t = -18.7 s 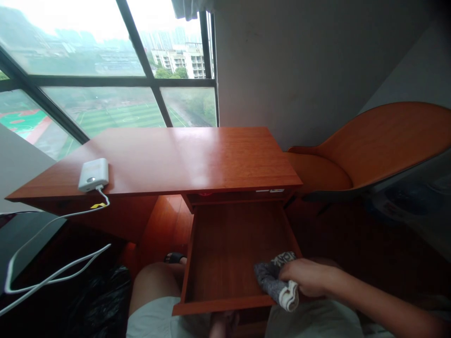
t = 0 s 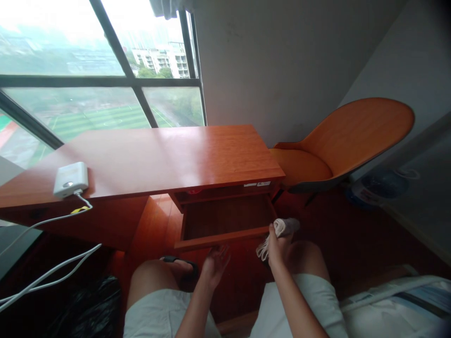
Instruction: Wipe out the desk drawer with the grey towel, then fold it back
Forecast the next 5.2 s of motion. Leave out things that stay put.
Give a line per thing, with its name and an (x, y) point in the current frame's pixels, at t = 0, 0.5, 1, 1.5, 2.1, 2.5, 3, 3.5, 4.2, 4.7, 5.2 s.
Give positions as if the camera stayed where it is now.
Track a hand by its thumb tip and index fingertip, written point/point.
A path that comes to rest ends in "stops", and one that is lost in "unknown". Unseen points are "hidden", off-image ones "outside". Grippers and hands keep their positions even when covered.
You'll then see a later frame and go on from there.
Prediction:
grey patterned towel: (278, 235) (226, 279) (228, 262) (174, 252) (229, 262) (211, 263) (217, 264) (227, 264) (167, 277) (250, 274) (198, 278)
right hand: (275, 225)/(278, 226) (233, 265)/(232, 261) (246, 250)/(236, 249) (249, 258)/(246, 242) (260, 253)/(256, 246) (259, 253)/(256, 246) (264, 253)/(256, 240) (271, 254)/(260, 235) (270, 255)/(260, 246) (268, 252)/(258, 244) (267, 251)/(257, 244)

